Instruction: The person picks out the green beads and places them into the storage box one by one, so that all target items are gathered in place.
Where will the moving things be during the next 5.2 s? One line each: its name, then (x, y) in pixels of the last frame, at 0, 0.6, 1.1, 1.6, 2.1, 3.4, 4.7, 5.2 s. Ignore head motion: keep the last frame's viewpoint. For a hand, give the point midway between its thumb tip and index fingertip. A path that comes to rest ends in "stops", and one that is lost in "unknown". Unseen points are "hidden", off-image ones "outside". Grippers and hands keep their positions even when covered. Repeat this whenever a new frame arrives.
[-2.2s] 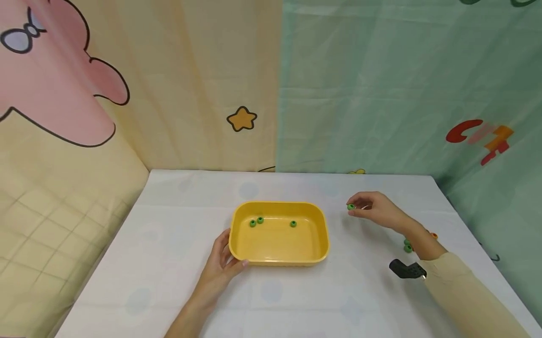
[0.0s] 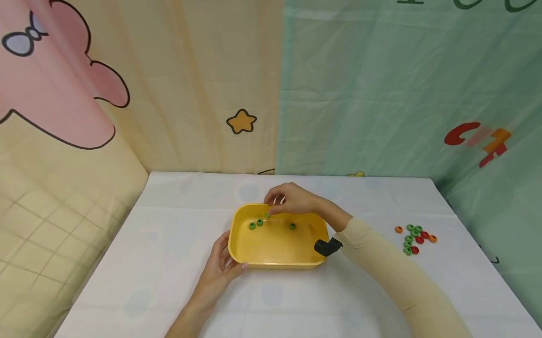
green bead: (268, 215) (277, 221) stops
right hand: (266, 211) (280, 208) (301, 206) (318, 207) (341, 208) (405, 232) (409, 250) (410, 248)

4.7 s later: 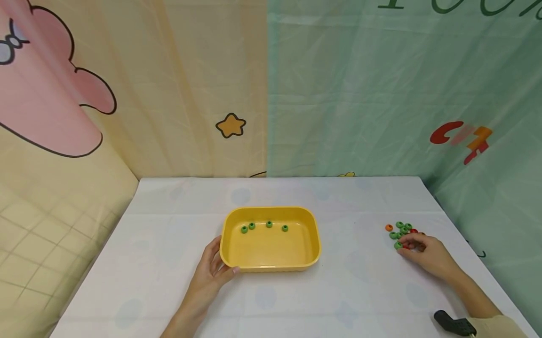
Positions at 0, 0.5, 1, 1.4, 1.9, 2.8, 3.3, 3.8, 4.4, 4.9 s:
green bead: (398, 246) (400, 243) (392, 237) (379, 228) (361, 221) (327, 208) (295, 204) (270, 206) (258, 210) (259, 226)
right hand: (399, 248) (400, 245) (393, 239) (379, 231) (361, 224) (326, 210) (294, 207) (269, 210) (256, 213) (265, 210)

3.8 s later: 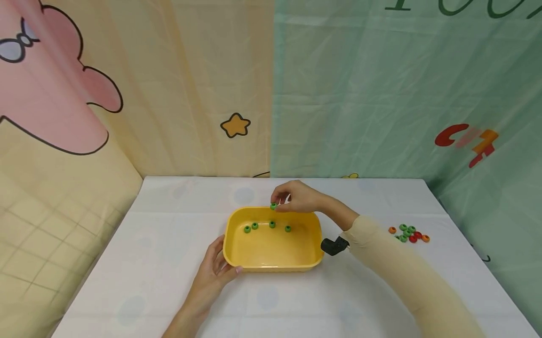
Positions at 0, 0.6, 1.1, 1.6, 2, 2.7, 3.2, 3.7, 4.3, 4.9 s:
green bead: (274, 206) (261, 210) (262, 226) stops
right hand: (272, 210) (259, 213) (268, 210) (286, 208) (300, 207) (333, 203) (354, 205) (381, 203) (410, 216) (411, 229)

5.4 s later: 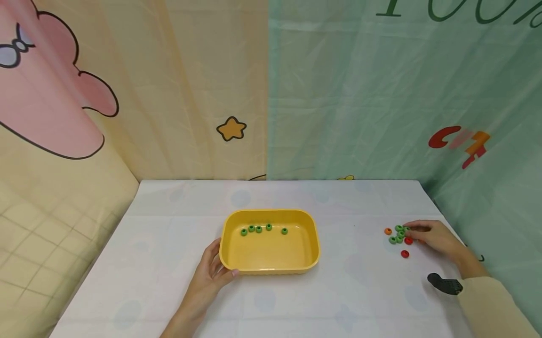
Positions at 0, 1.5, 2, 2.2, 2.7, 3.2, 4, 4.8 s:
green bead: (404, 229) (363, 209) (342, 208) (335, 208) (322, 209) (306, 208) (284, 210) (280, 237)
right hand: (405, 232) (361, 212) (340, 211) (334, 211) (319, 212) (304, 213) (282, 214) (279, 215)

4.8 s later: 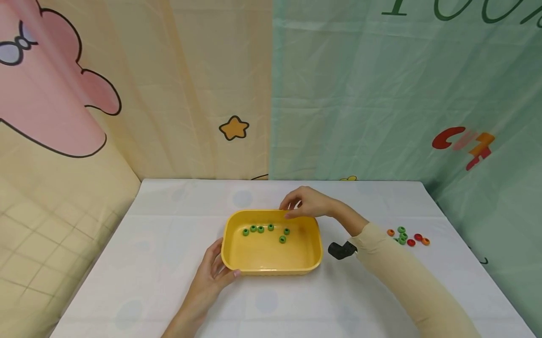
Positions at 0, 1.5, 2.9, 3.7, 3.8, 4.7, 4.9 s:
right hand: (281, 215) (322, 213) (388, 212) (402, 227) stops

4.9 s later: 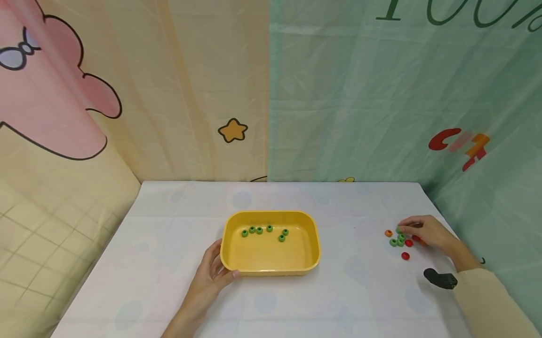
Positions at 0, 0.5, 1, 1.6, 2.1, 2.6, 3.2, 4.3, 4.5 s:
green bead: (399, 230) (392, 221) (376, 217) (358, 213) (340, 210) (322, 209) (294, 210) (252, 222) (250, 235)
right hand: (399, 229) (391, 222) (375, 219) (357, 214) (338, 212) (320, 211) (292, 212) (249, 225) (248, 224)

